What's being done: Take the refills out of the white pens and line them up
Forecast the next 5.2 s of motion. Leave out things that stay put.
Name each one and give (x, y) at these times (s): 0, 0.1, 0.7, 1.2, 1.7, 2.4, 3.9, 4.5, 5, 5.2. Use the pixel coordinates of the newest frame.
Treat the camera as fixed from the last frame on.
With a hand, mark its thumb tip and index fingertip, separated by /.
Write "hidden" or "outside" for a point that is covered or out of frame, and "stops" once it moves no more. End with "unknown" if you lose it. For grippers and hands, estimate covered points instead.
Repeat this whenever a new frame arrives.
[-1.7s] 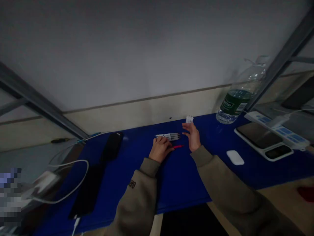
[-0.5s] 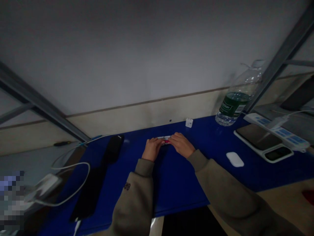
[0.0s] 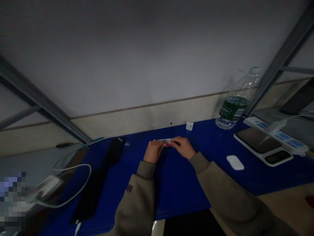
red pen (main barrel): (167, 145) (168, 142) (167, 143) (167, 144) (167, 144) (165, 143) (159, 145) stops
red pen front grip section: hidden (175, 142) (174, 143) (174, 143) (174, 143) (173, 142) (172, 139) (183, 136) (186, 133) (187, 132)
left hand: (166, 145)/(167, 146) (165, 144)/(166, 145) (167, 145)/(166, 146) (169, 147)/(168, 145) (168, 147)/(169, 145) (168, 146)/(169, 145) (167, 143)/(161, 149) stops
right hand: (170, 143)/(169, 145) (169, 145)/(168, 142) (171, 143)/(169, 145) (170, 143)/(170, 144) (170, 143)/(169, 145) (170, 144)/(168, 142) (175, 138)/(173, 137) (184, 133)/(183, 134) (193, 131)/(190, 128) (190, 133)/(186, 131)

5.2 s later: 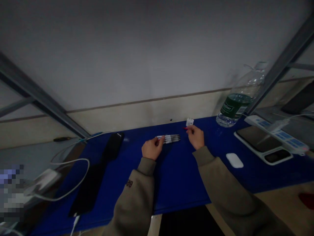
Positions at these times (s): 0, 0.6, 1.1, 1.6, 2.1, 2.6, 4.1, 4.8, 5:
red ink refill: (166, 138) (167, 139) (168, 140) (168, 138) (170, 139) stops
left hand: (164, 138)/(159, 146) (168, 141)/(162, 146) (168, 143)/(168, 142) (164, 139)/(163, 141) (166, 141)/(165, 142) (167, 141)/(165, 141) (162, 137)/(163, 139) (163, 137)/(163, 142) (164, 138)/(164, 139)
right hand: (190, 129)/(186, 128) (172, 136)/(173, 142) (169, 140)/(169, 144) (174, 136)/(173, 139) (173, 137)/(169, 140) (179, 129)/(167, 139) (183, 126)/(170, 136) stops

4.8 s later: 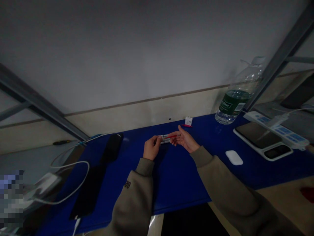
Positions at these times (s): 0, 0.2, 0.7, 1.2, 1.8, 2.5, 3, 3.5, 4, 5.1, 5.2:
left hand: (161, 137)/(162, 141) (162, 138)/(163, 139) (161, 137)/(161, 138) (163, 138)/(163, 138) (160, 136)/(161, 139) (159, 136)/(161, 143) (159, 135)/(161, 138) (162, 137)/(160, 134) (164, 139)/(163, 137) (162, 138)/(164, 141) (163, 138)/(164, 140)

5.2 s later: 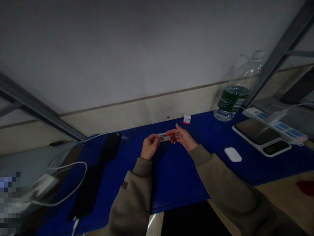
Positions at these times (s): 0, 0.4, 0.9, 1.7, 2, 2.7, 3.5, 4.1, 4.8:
left hand: (161, 137)/(162, 139) (160, 136)/(160, 141) (161, 137)/(161, 140) (158, 137)/(161, 132) (159, 137)/(163, 135) (163, 140)/(164, 140) (165, 141)/(159, 146) stops
right hand: (177, 125)/(167, 134) (177, 125)/(167, 134) (177, 125)/(168, 134) (175, 130)/(171, 127) (174, 131)/(169, 126) (170, 135)/(166, 130) (172, 132)/(159, 133) (183, 130)/(185, 124) (185, 129)/(186, 127)

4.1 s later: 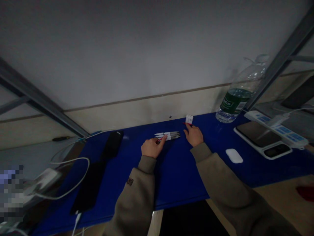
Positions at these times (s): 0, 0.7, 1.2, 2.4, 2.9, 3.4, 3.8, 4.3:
red pen (main barrel): (158, 141) (158, 141) (158, 141) (167, 141) stops
red pen front grip section: (187, 124) (185, 129) (177, 130) (172, 139) (172, 137) (173, 137) (173, 137) hidden
left hand: (166, 137)/(159, 146) (166, 138)/(159, 147) (167, 137)/(160, 145) (171, 143)/(169, 139) (169, 142)/(168, 140) (168, 141)/(166, 140) (168, 141)/(166, 141) (170, 143)/(168, 140)
right hand: (185, 130)/(187, 124) (187, 130)/(188, 127) (178, 127)/(176, 126) (170, 135)/(173, 143) (170, 138)/(168, 135) (170, 137)/(171, 139) (170, 138)/(171, 141) (170, 137)/(171, 143)

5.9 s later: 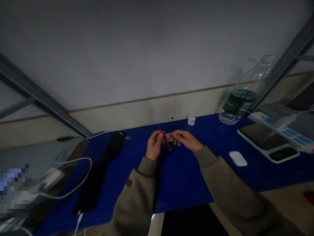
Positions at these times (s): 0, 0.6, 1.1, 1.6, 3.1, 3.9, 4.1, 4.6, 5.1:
red pen (main barrel): (164, 138) (171, 134) (181, 138) (192, 136) stops
red pen front grip section: (169, 147) (165, 136) (177, 149) (185, 143) stops
left hand: (162, 134)/(165, 134) (167, 137)/(166, 137) (181, 151)/(176, 151) (174, 145)/(171, 150) (176, 147)/(171, 150) unknown
right hand: (174, 135)/(169, 136) (182, 126)/(179, 129) (187, 124)/(183, 137) (203, 122)/(200, 134) (198, 124)/(198, 134) stops

